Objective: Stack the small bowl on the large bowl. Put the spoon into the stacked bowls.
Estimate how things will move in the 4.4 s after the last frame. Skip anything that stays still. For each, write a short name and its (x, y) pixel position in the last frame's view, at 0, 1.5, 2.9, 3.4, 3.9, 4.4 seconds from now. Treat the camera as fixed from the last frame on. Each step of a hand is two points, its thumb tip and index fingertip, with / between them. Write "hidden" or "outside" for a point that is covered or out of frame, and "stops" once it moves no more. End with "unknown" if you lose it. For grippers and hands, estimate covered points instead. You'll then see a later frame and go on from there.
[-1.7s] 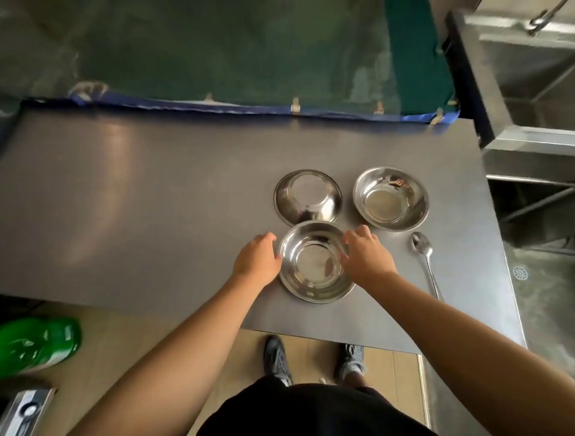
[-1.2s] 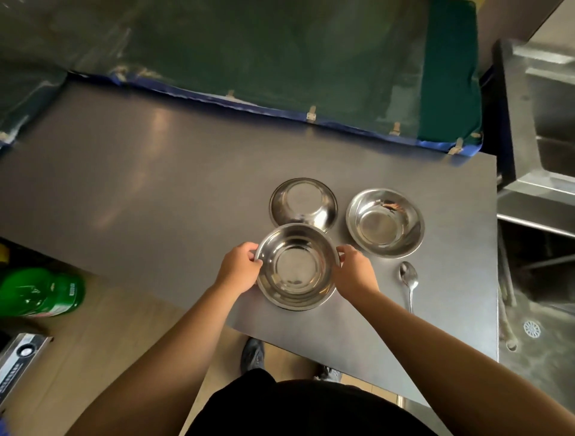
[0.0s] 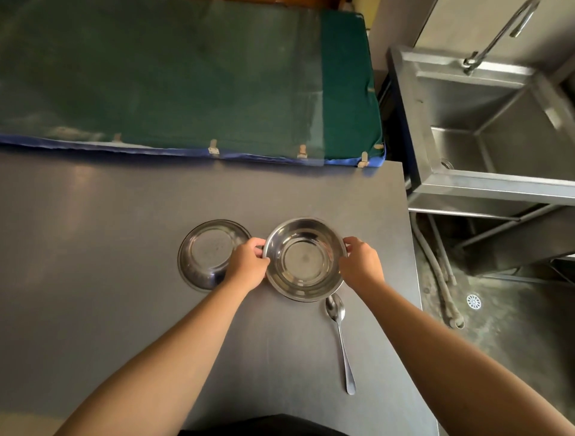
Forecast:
steel bowl: (305, 259) (288, 284) (288, 284) (288, 284) hidden hidden
steel bowl: (214, 253) (216, 254) (185, 231) (252, 240) (291, 273) (288, 276)
left hand: (266, 260)/(269, 247) (194, 258)/(178, 255) (129, 215)/(161, 234) (211, 246)/(214, 239) (255, 272)/(254, 263) (252, 280)/(247, 259)
right hand: (346, 256)/(343, 241) (245, 244)/(260, 225) (193, 222)/(193, 224) (285, 266)/(276, 266) (327, 306)/(317, 309) (327, 306)/(313, 308)

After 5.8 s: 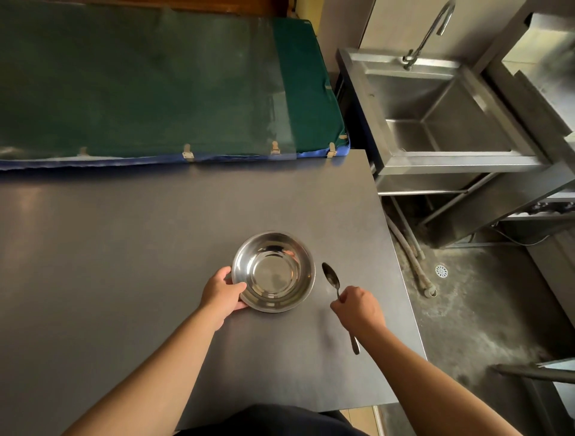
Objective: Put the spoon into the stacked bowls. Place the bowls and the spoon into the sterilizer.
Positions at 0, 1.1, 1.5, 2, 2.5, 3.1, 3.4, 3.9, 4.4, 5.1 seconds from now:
steel bowl: (273, 271) (266, 273) (265, 273) (266, 273) (253, 260) (364, 232) outside hidden hidden hidden
metal spoon: (341, 304) (278, 290) (277, 288) (276, 290) (265, 280) (372, 265) outside hidden hidden hidden
left hand: (244, 285)/(233, 267) (235, 285)/(232, 269) (229, 275)/(231, 263) (227, 276)/(226, 262) (210, 257)/(211, 243) (287, 192)/(301, 177) (572, 287)/(558, 250) unknown
right hand: (339, 305)/(342, 308) (281, 284)/(276, 291) (293, 263)/(289, 261) (307, 277)/(302, 277) (297, 268)/(294, 265) (451, 269)/(441, 256) outside unknown

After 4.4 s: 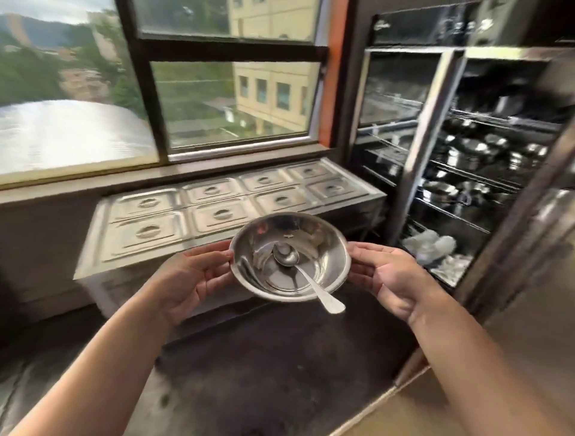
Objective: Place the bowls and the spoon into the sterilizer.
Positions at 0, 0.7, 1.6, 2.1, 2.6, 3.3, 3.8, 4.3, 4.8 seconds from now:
steel bowl: (289, 256) (374, 195) (437, 158) (481, 151) (508, 158) (524, 174) stops
metal spoon: (307, 278) (377, 208) (439, 166) (480, 157) (506, 163) (519, 179) (522, 180) (523, 171) (520, 171)
left hand: (233, 259)/(243, 248) (339, 183)/(346, 181) (411, 150)/(416, 148) (459, 144)/(464, 142) (489, 147)/(492, 153) (506, 165)/(507, 168) (506, 168)/(511, 166) (474, 184)/(481, 174) (468, 186)/(478, 174)
right hand: (346, 252)/(341, 249) (412, 202)/(410, 201) (466, 162)/(466, 160) (507, 158)/(508, 156) (533, 161)/(535, 160) (543, 175)/(544, 184) (538, 177)/(556, 180) (515, 173)/(522, 179) (518, 176)/(518, 176)

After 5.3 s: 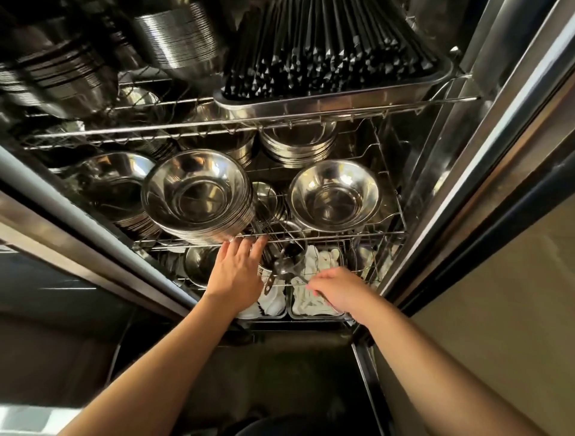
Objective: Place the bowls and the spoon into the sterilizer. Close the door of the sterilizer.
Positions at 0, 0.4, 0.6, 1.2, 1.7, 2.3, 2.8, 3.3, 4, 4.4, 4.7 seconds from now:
steel bowl: (333, 196) (333, 196) (333, 196) (333, 196) (333, 196) (321, 198) (301, 202) stops
metal spoon: (296, 274) (291, 268) (285, 272) (289, 269) hidden hidden hidden hidden hidden hidden hidden
left hand: (262, 276)/(261, 230) (256, 275)/(261, 229) (256, 274)/(261, 229) (267, 273)/(262, 230) (304, 234)/(283, 221) (329, 238)/(302, 211) (300, 242)/(282, 213) (304, 241)/(280, 212) (255, 290)/(261, 277) (296, 407)/(318, 384) outside
right hand: (313, 287)/(316, 298) (297, 278)/(294, 276) (293, 276)/(292, 273) (297, 276)/(300, 267) (334, 225)/(347, 222) (328, 239)/(347, 204) (305, 246)/(329, 187) (301, 242)/(333, 181) (327, 248)/(332, 233) outside unknown

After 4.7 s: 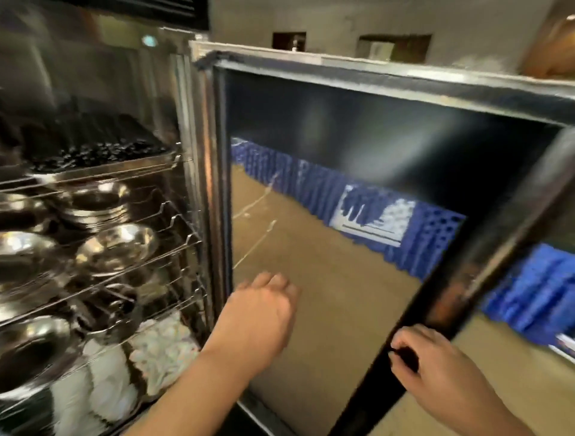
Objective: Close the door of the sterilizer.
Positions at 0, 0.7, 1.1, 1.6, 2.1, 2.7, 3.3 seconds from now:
glass sterilizer door with steel frame and handle: (355, 252) (404, 273) (387, 325) (284, 394) (123, 336) (32, 266) (24, 221)
left hand: (291, 303)/(296, 291) (518, 251)/(499, 197) (509, 311)/(482, 253) outside outside outside outside
right hand: (393, 371)/(395, 363) (466, 329)/(460, 291) (434, 362)/(423, 340) outside outside outside outside

